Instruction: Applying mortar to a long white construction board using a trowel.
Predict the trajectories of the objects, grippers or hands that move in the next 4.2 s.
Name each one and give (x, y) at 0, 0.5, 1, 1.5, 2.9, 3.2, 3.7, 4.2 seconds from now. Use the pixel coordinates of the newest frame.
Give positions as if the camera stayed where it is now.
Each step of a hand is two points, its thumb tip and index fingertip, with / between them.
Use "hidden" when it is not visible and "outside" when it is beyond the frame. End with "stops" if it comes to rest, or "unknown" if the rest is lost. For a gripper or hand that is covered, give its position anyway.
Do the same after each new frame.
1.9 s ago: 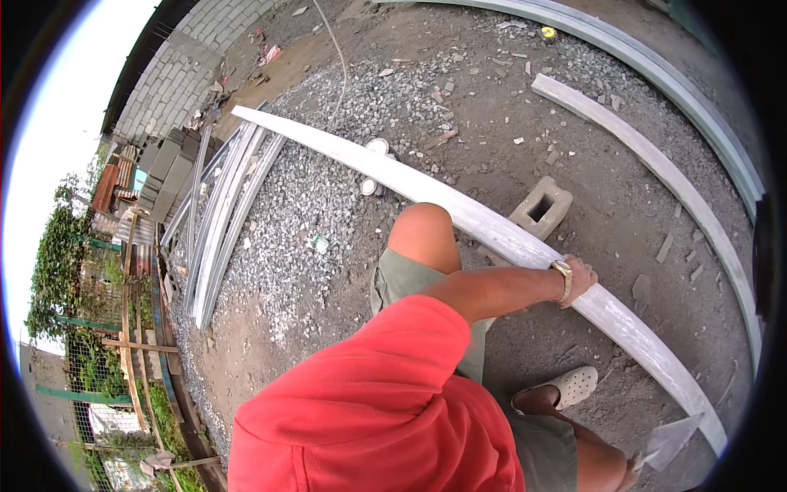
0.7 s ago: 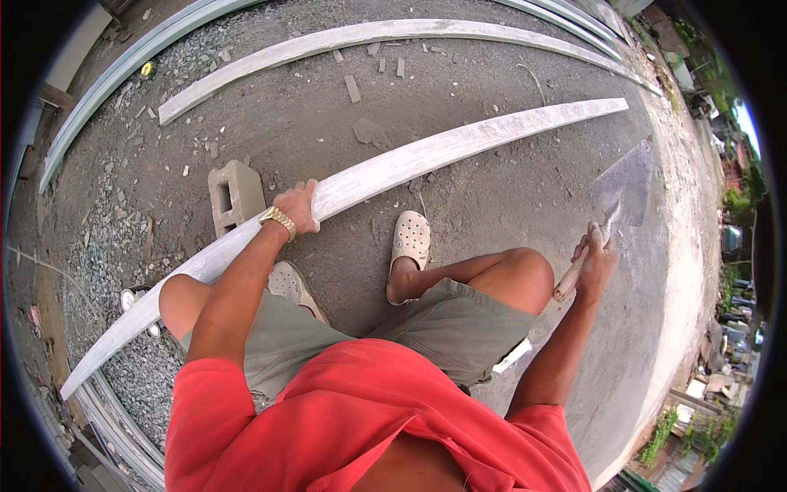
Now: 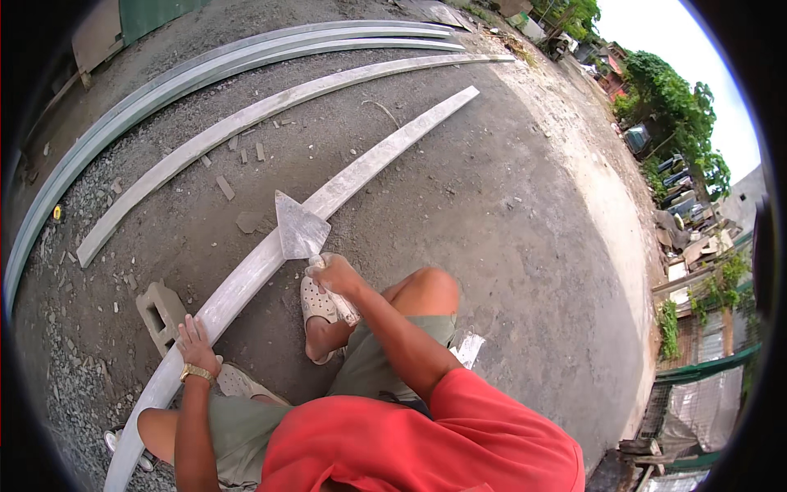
pointed metal trowel: (305, 237) (327, 231) (326, 226) (283, 271) (333, 235) (364, 213) (364, 209) (336, 237)
left hand: (218, 360)/(192, 317) (195, 390)/(168, 361) (188, 388)/(164, 361) (177, 382)/(154, 360) (190, 388)/(159, 355) (196, 385)/(165, 353) (188, 379)/(166, 358) (190, 379)/(164, 358)
right hand: (310, 268)/(316, 274) (335, 265)/(339, 264) (342, 253)/(346, 250) (307, 285)/(317, 277) (363, 239)/(375, 239) (384, 219)/(398, 221) (389, 216)/(403, 218) (370, 238)/(383, 236)

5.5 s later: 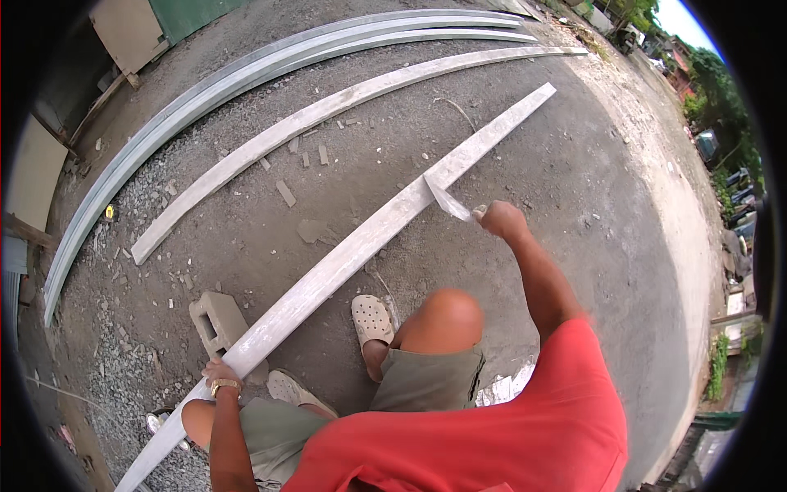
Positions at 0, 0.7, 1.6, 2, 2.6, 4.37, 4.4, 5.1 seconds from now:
pointed metal trowel: (453, 204) (438, 187) (404, 199) (388, 221) (357, 228) (336, 239) (352, 225) (438, 184)
long white construction board: (301, 299) (293, 302) (290, 315) (286, 318) (290, 310) (280, 322) (281, 321) (300, 304)
left hand: (236, 381)/(215, 362) (238, 388)/(213, 364) (235, 383)/(216, 367) (233, 385)/(214, 369) (241, 382)/(218, 364) (243, 381)/(217, 363) (243, 380)/(218, 363) (253, 360)/(229, 343)
right hand: (476, 215)/(491, 220) (442, 208)/(446, 215) (420, 245)/(427, 242) (396, 269)/(407, 266) (369, 282)/(381, 276) (362, 286)/(373, 280) (366, 277)/(377, 272) (428, 231)/(436, 235)

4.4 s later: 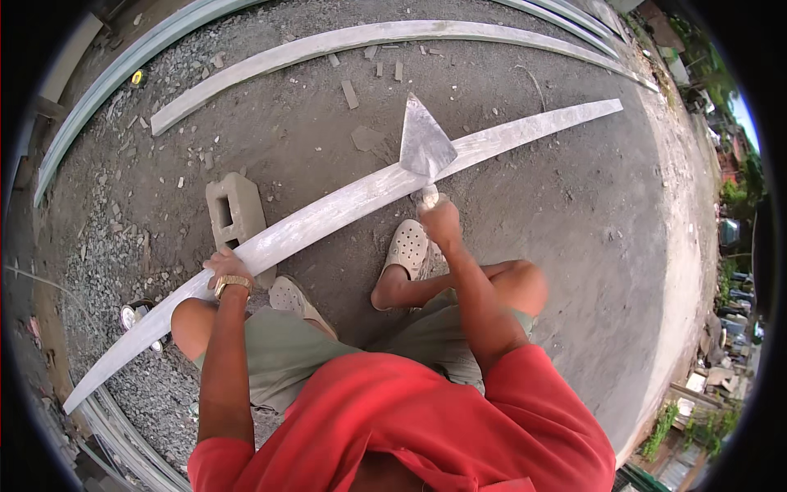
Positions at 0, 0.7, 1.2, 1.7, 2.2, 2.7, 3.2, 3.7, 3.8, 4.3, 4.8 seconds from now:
pointed metal trowel: (427, 150) (517, 148) (443, 149) (474, 146) (451, 157) (368, 185) (462, 159) (446, 175) (450, 169) (422, 175) (435, 176)
long white construction board: (310, 223) (337, 211) (309, 225) (311, 220) (305, 224) (307, 223) (307, 225) (305, 226) (308, 222) (323, 216) (311, 222)
left hand: (248, 277)/(224, 252) (267, 257)/(245, 232) (250, 272)/(228, 250) (254, 267)/(233, 245) (248, 273)/(228, 255) (254, 265)/(232, 243) (249, 267)/(227, 247) stops
right hand: (423, 206)/(433, 205) (492, 186)/(496, 192) (431, 203)/(441, 206) (458, 193)/(463, 198) (443, 212)/(454, 212) (383, 247)/(394, 242) (443, 207)/(446, 211) (424, 227)/(427, 231) (435, 223)/(439, 224) (406, 233)/(415, 233) (409, 227)/(418, 228)

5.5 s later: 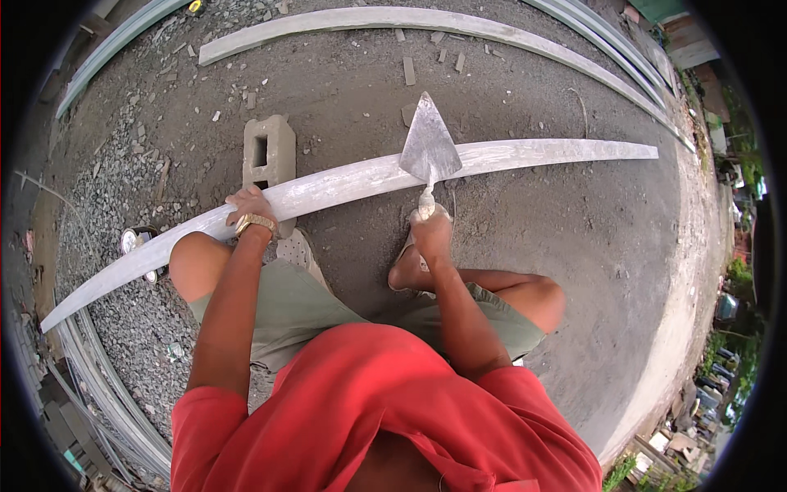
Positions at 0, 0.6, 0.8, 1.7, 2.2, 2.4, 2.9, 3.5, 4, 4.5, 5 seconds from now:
pointed metal trowel: (429, 153) (374, 149) (451, 152) (390, 150) (346, 164) (271, 182) (533, 195) (520, 170) (432, 158) (416, 135) (526, 155)
long white construction board: (330, 187) (311, 188) (295, 190) (295, 190) (295, 190) (295, 190) (378, 165) (303, 203) (305, 224) (320, 205) (329, 192)
left hand: (266, 213)/(250, 191) (301, 215)/(291, 186) (347, 224)/(343, 194) (167, 215)/(154, 200) (158, 210)/(144, 194) (160, 172)/(148, 158) (384, 209)/(390, 149) (370, 210)/(373, 173) (287, 242)/(291, 214) (253, 237)/(258, 200) (246, 228)/(242, 180)
right hand: (418, 213)/(429, 212) (372, 208)/(382, 209) (451, 183)/(444, 198) (383, 190)/(385, 203) (353, 210)/(364, 219) (281, 229)/(299, 227) (501, 213)/(495, 219) (516, 190)/(511, 192) (425, 199)/(426, 205) (400, 183)/(406, 188) (512, 176)/(509, 187)

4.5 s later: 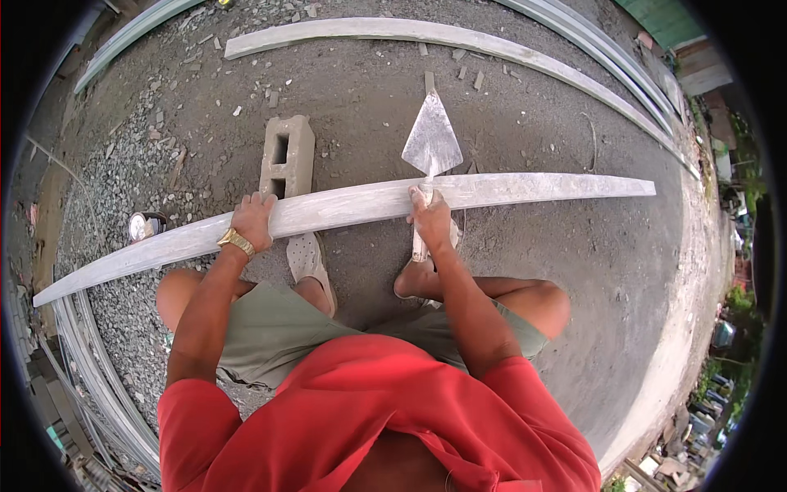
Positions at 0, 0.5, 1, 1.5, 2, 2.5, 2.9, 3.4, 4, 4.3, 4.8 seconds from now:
pointed metal trowel: (432, 146) (535, 172) (530, 181) (533, 184) (516, 176) (522, 177) (487, 164) (509, 174) (516, 171) (485, 170) (514, 178)
long white construction board: (332, 209) (342, 196) (336, 200) (336, 200) (336, 200) (336, 200) (334, 199) (340, 199) (306, 205) (302, 207) (338, 198)
left hand: (264, 235)/(272, 199) (258, 225)/(258, 178) (278, 133)/(274, 97) (233, 131)/(223, 97) (237, 124)/(228, 90) (190, 133)/(178, 107) (304, 215)/(267, 175) (287, 172)/(262, 170) (377, 221)/(343, 197) (256, 211)/(222, 216) (327, 221)/(311, 183)
right hand: (413, 192)/(418, 198) (521, 192)/(517, 203) (507, 204)/(504, 215) (500, 204)/(499, 213) (481, 200)/(482, 208) (492, 204)/(493, 215) (471, 201)/(481, 211) (482, 207)/(490, 216) (499, 202)/(497, 212) (473, 204)/(470, 218) (499, 206)/(502, 220)

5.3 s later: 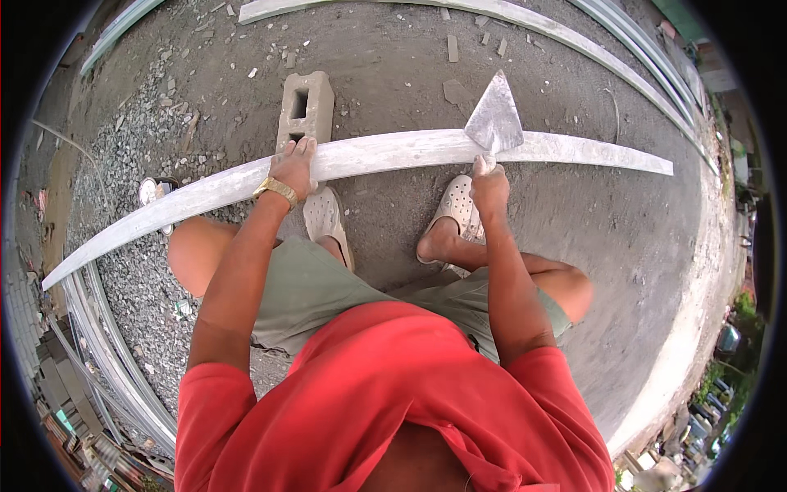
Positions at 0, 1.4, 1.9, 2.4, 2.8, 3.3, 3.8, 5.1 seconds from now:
pointed metal trowel: (494, 124) (510, 147) (552, 153) (546, 145) (549, 140) (492, 132) (461, 131) (476, 141)
long white construction board: (353, 156) (374, 153) (378, 154) (372, 153) (374, 152) (372, 151) (373, 152) (363, 153)
left hand: (311, 185)/(312, 139) (306, 187)/(306, 141) (311, 186)/(311, 142) (307, 188)/(307, 142) (307, 187)/(308, 141) (305, 185)/(308, 143) (311, 163)/(305, 149) (287, 107)/(277, 73)
right hand: (477, 158)/(486, 170) (490, 186)/(498, 198) (528, 184)/(535, 195) (525, 172)/(531, 187) (526, 171)/(535, 183) (484, 172)/(492, 184) (460, 178)/(474, 188) (470, 189)/(483, 199)

